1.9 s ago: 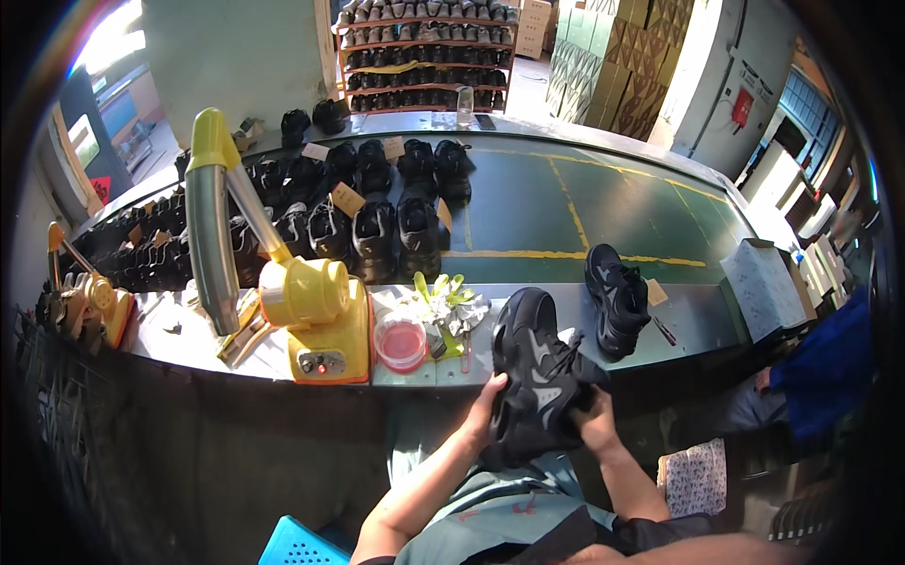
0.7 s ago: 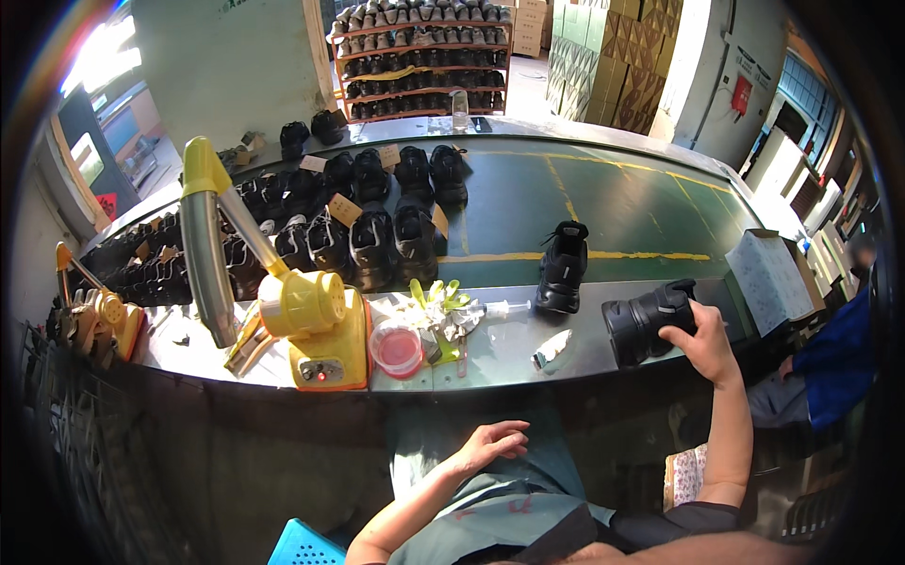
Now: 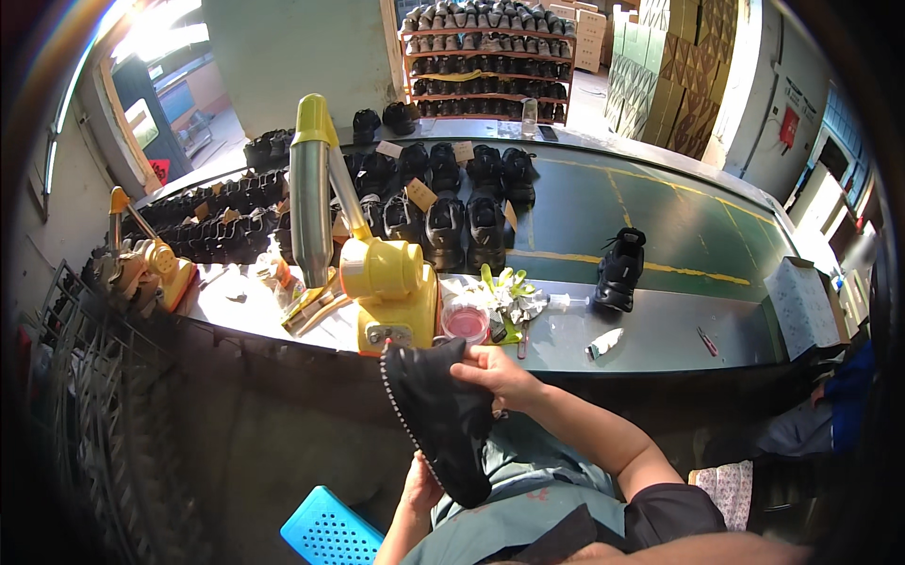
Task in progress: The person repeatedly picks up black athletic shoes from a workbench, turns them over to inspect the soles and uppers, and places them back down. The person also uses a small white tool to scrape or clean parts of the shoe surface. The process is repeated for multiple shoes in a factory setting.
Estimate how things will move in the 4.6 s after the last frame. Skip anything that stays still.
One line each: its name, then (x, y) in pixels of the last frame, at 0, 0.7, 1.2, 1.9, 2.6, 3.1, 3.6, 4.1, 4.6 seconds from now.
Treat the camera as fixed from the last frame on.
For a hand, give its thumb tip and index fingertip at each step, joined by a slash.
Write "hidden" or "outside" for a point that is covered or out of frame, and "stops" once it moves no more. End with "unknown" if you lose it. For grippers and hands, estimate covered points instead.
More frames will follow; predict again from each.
black athletic shoe with brown tag: (441, 417) (381, 382) (376, 383) (377, 371) (387, 390) (383, 387) (370, 391) (360, 402) (318, 395)
left hand: (416, 454)/(444, 436) (358, 425)/(392, 403) (372, 418)/(393, 398) (363, 411)/(368, 381) (384, 431)/(378, 401) (371, 426)/(373, 396) (363, 431)/(374, 405) (414, 459)/(353, 445) (307, 450)/(277, 411)
right hand: (452, 369)/(434, 360) (378, 325)/(371, 330) (381, 363)/(373, 333) (369, 315)/(362, 322) (397, 362)/(377, 339) (380, 337)/(366, 333) (373, 362)/(368, 343) (367, 394)/(373, 373) (387, 342)/(393, 308)

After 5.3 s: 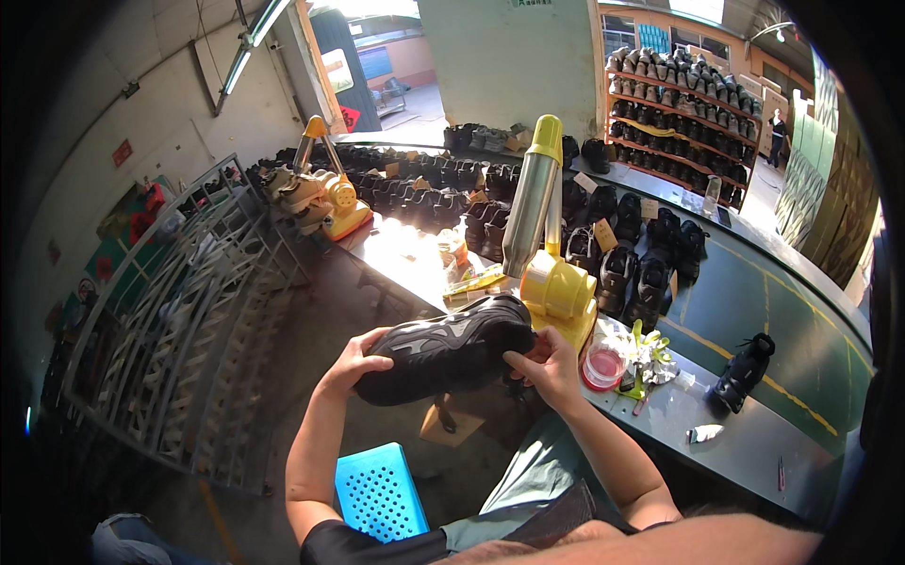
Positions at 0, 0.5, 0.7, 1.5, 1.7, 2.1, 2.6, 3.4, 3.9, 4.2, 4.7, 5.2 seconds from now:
black athletic shoe with brown tag: (445, 352) (461, 374) (453, 368) (461, 365) (462, 360) (467, 341) (470, 397) (538, 479) (568, 461) (589, 473) (587, 498) (606, 488)
left hand: (390, 366)/(405, 332) (401, 396)/(430, 382) (394, 403)/(418, 398) (422, 412)/(443, 401) (427, 411)/(451, 396) (446, 390)/(475, 372) (466, 460)/(493, 444) (477, 480)/(494, 474) (522, 460)/(531, 425) (543, 466)/(560, 427) (542, 500)/(554, 463) (589, 478)/(595, 446)
right hand: (506, 355)/(521, 345) (533, 366)/(543, 349) (547, 363)/(554, 352) (546, 381)/(550, 376) (551, 382)/(554, 378) (562, 383)/(564, 380) (548, 406)/(544, 386) (585, 459)/(586, 450) (634, 448)/(615, 451) (635, 461)/(626, 462) (641, 488)/(633, 492) (618, 509)/(650, 462)

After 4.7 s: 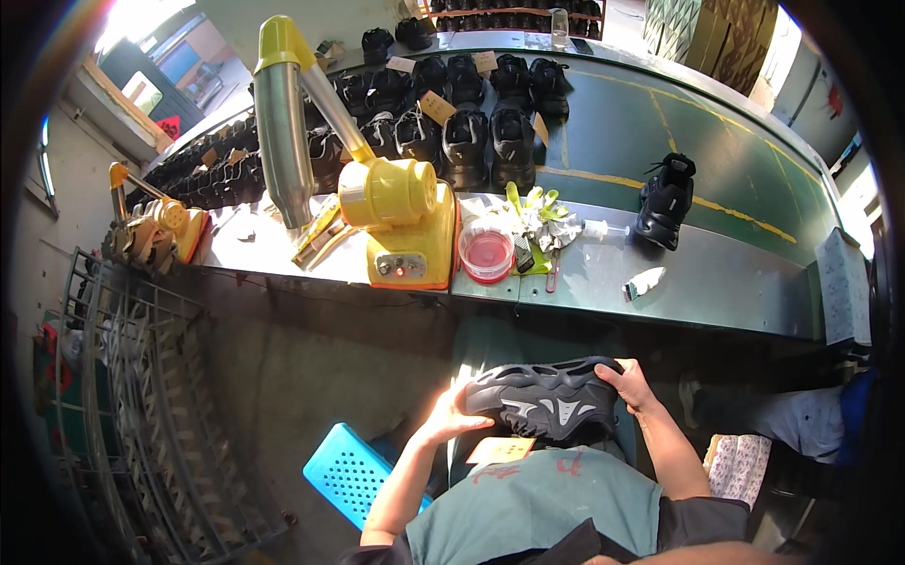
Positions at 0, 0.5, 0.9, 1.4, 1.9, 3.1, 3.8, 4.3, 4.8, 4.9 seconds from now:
black athletic shoe with brown tag: (542, 401) (555, 388) (575, 388) (574, 383) (574, 381) (583, 379) (576, 385) stops
small white pointed tool: (643, 284) (643, 284) (643, 284) (646, 275) (559, 314) (640, 264) (563, 323) (568, 324) (546, 331) (572, 325)
left hand: (494, 424)/(488, 378) (529, 388)/(521, 346) (551, 390)/(550, 340) (555, 382)/(553, 340) (564, 374)/(557, 334) (568, 371)/(565, 332) (567, 380)/(563, 339) stops
right hand: (596, 369)/(591, 373) (580, 405)/(594, 339) (623, 314)/(638, 310) (635, 279)/(639, 290) (577, 331)/(571, 317) (618, 279)/(610, 282) (564, 346)/(561, 333) (573, 347)/(570, 338) (559, 352)/(558, 341) (572, 351)/(571, 339)

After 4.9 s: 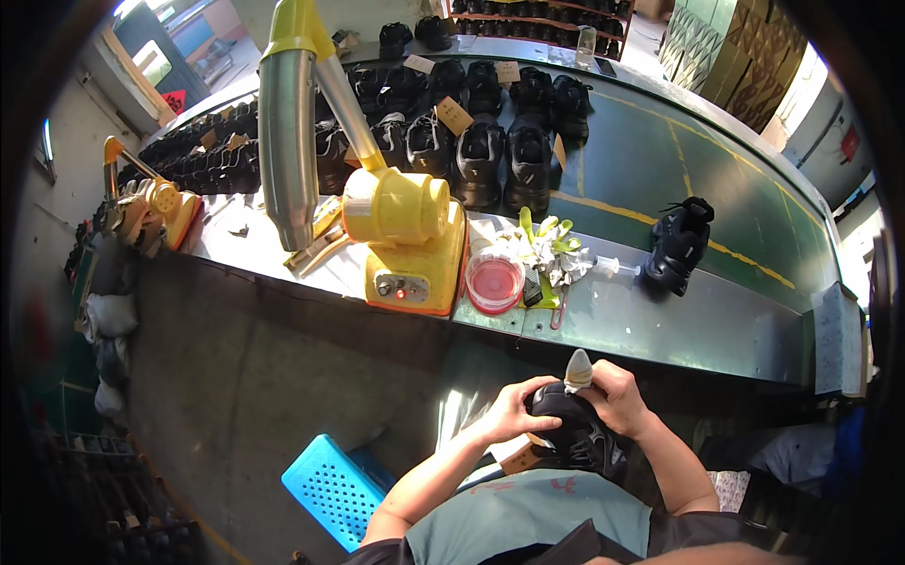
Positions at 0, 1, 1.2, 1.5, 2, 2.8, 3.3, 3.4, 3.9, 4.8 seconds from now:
black athletic shoe with brown tag: (574, 431) (576, 429) (572, 427) (561, 422) (553, 418) (546, 418) (555, 432) (554, 427) (553, 426) (536, 425)
small white pointed tool: (577, 371) (633, 337) (627, 300) (529, 254) (521, 234) (564, 366) (540, 379) (561, 379) (555, 377) (590, 399)
left hand: (563, 424)/(563, 383) (550, 429)/(550, 386) (544, 428)/(543, 385) (540, 428)/(538, 384) (532, 419)/(529, 377) (535, 415)/(534, 372) (547, 419)/(548, 373) (544, 418)/(543, 373) (541, 420)/(540, 375) (502, 429)/(497, 389)
right hand: (572, 394)/(572, 382) (617, 366)/(616, 353) (602, 328)/(603, 314) (525, 276)/(518, 252) (516, 251)/(515, 236) (555, 379)/(554, 370) (550, 386)/(548, 379) (563, 385)/(561, 379) (553, 384)/(553, 378) (587, 412)/(586, 405)

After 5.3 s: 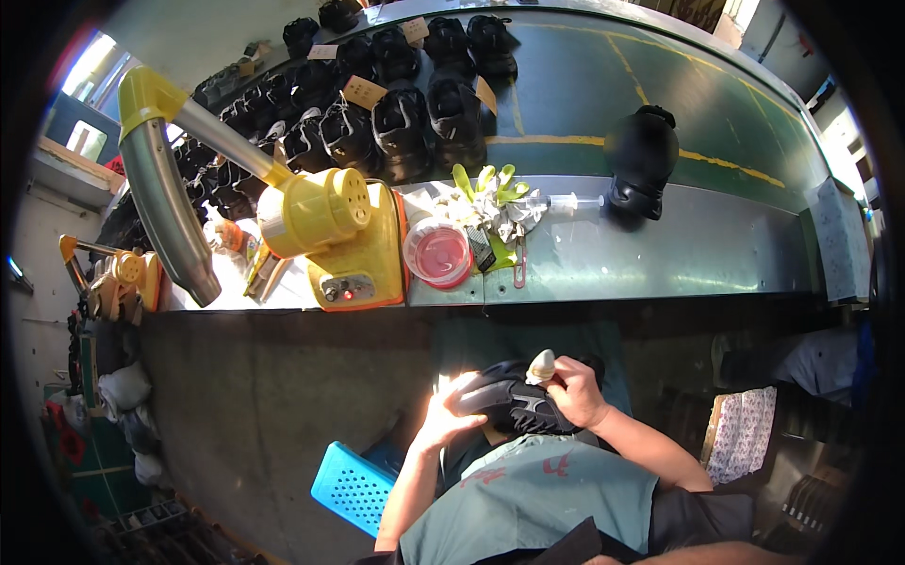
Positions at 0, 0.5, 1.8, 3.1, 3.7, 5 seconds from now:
black athletic shoe with brown tag: (523, 400) (520, 399) (530, 398) (389, 363) (374, 359) (346, 307)
small white pointed tool: (540, 367) (559, 370) (576, 366) (625, 277) stops
left hand: (487, 421)/(478, 376) (493, 424)/(481, 377) (498, 419)/(484, 374) (321, 385)/(310, 353) (294, 347)/(284, 321) (283, 357)/(270, 334)
right hand: (548, 382)/(546, 374) (564, 379)/(563, 376) (584, 374)/(583, 371) (574, 295)/(582, 275) (479, 410)/(457, 324) (478, 266)/(460, 221)

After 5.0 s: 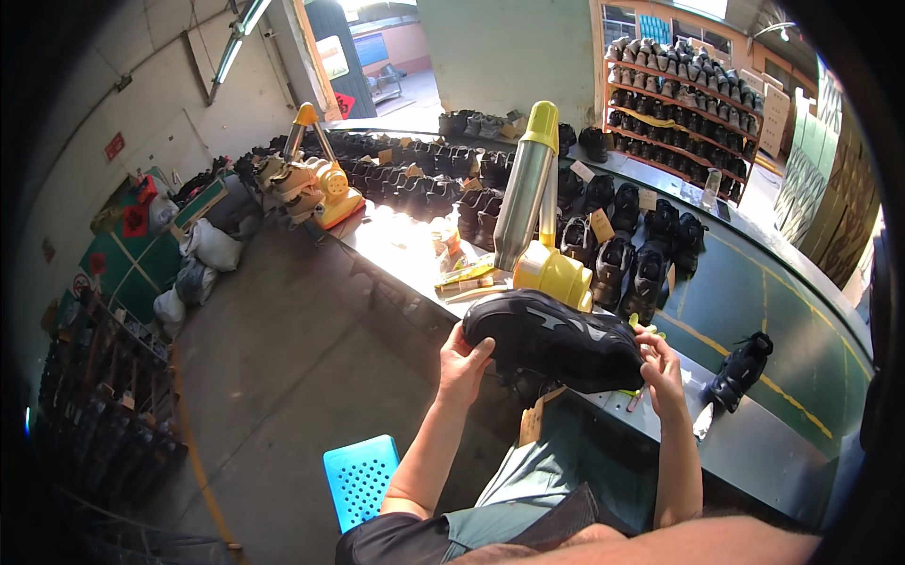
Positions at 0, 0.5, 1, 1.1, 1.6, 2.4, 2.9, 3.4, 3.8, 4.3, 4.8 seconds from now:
black athletic shoe with brown tag: (553, 342) (540, 341) (459, 342) (458, 352) (473, 381) (497, 357) (518, 364) (517, 359) (470, 322) (505, 336) (635, 465)
left hand: (490, 338)/(484, 320) (471, 331)/(470, 313) (407, 382)/(396, 346) (411, 401)/(400, 360) (458, 453)/(441, 426) (469, 374)/(478, 356) (487, 374)/(485, 354) (482, 374)/(477, 355) (440, 351)/(431, 328) (478, 370)/(466, 343) (565, 476)/(582, 456)
right hand: (639, 368)/(636, 342) (620, 376)/(622, 350) (531, 347)/(543, 314) (523, 350)/(535, 318) (497, 369)/(520, 364) (523, 369)/(538, 348) (564, 440)/(570, 392) (576, 420)/(576, 370) (538, 345)/(535, 304) (575, 369)/(577, 327) (691, 488)/(699, 444)

